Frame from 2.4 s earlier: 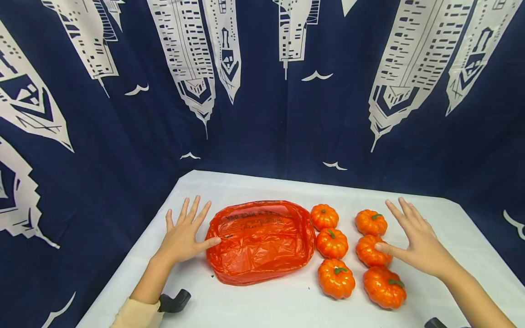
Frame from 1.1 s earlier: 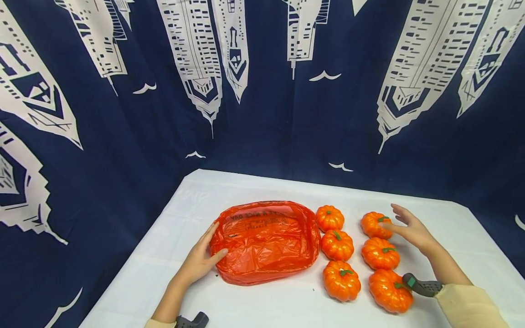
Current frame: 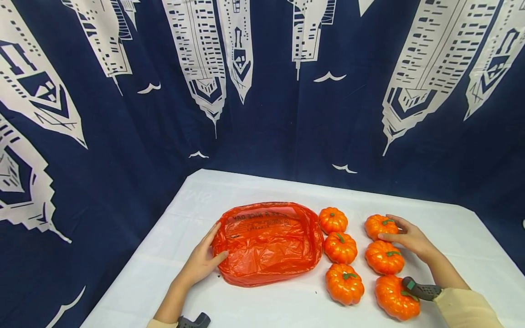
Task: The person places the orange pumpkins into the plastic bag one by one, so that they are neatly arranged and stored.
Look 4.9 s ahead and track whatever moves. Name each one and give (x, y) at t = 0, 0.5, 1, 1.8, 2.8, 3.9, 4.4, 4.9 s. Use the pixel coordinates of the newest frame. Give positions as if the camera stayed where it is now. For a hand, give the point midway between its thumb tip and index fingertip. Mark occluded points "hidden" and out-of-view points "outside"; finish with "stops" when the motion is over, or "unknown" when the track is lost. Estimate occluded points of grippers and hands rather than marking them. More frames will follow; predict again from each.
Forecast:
small orange pumpkin: (381, 228) (381, 224) (374, 218) (346, 213) (297, 220) (258, 228) (249, 228) (244, 228)
right hand: (388, 226) (388, 221) (382, 213) (355, 208) (304, 215) (263, 223) (255, 224) (250, 223)

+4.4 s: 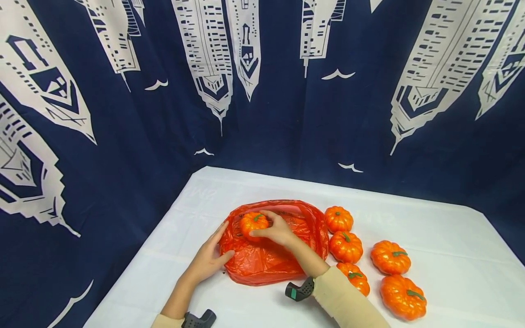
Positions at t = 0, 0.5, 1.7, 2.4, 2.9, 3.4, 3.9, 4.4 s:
right hand: (261, 222) (256, 220) (254, 220) (265, 222) (290, 223) (319, 226) (350, 230) (379, 231)

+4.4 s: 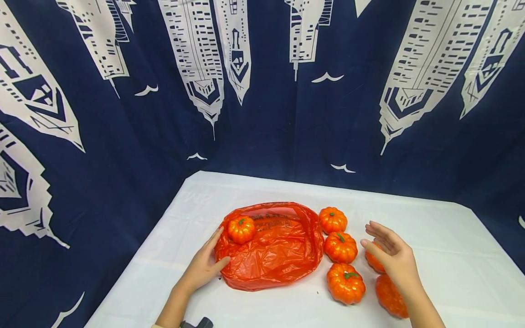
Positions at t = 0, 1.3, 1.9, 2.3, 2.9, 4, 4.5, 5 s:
small orange pumpkin: (378, 259) (378, 259) (383, 256) (383, 257) (383, 251) (352, 240) (335, 235) (318, 229)
right hand: (372, 230) (391, 246) (389, 248) (388, 248) (389, 243) (358, 229) (342, 227) (324, 222)

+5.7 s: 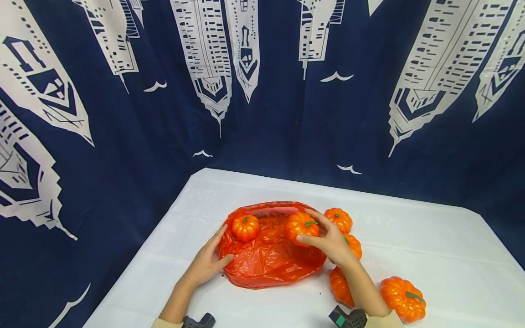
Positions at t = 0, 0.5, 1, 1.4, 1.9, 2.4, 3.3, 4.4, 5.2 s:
small orange pumpkin: (303, 229) (289, 228) (279, 225) (276, 222) stops
right hand: (307, 222) (293, 220) (283, 218) (282, 215) (281, 213) (281, 213) (278, 215) (288, 218) (311, 234)

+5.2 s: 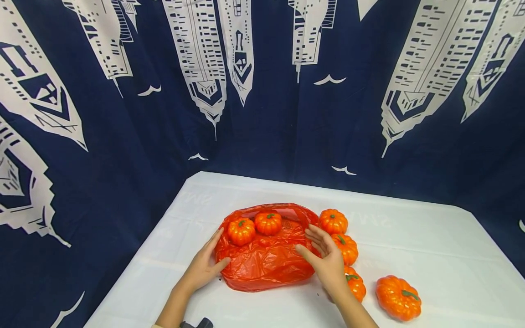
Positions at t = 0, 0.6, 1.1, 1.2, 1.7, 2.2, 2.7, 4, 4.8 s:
small orange pumpkin: (399, 297) (399, 297) (399, 297) (399, 297) (399, 297) (399, 297) (399, 297) (399, 291) (372, 259)
right hand: (307, 235) (339, 244) (370, 251) (379, 252) (409, 263) (421, 279) (411, 287) (403, 286) (380, 256)

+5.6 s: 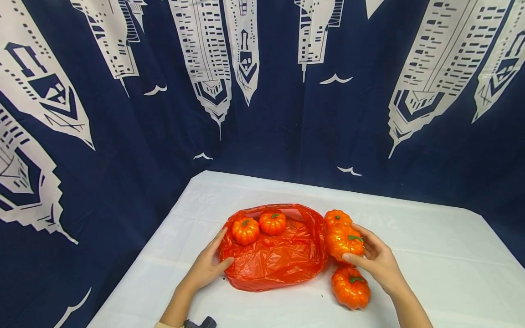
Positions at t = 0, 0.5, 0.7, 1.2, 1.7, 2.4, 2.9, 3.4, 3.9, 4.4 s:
small orange pumpkin: (345, 243) (326, 234) (319, 233) (306, 226) (293, 225) (295, 221) stops
right hand: (353, 238) (333, 229) (326, 227) (312, 221) (299, 220) (302, 217) stops

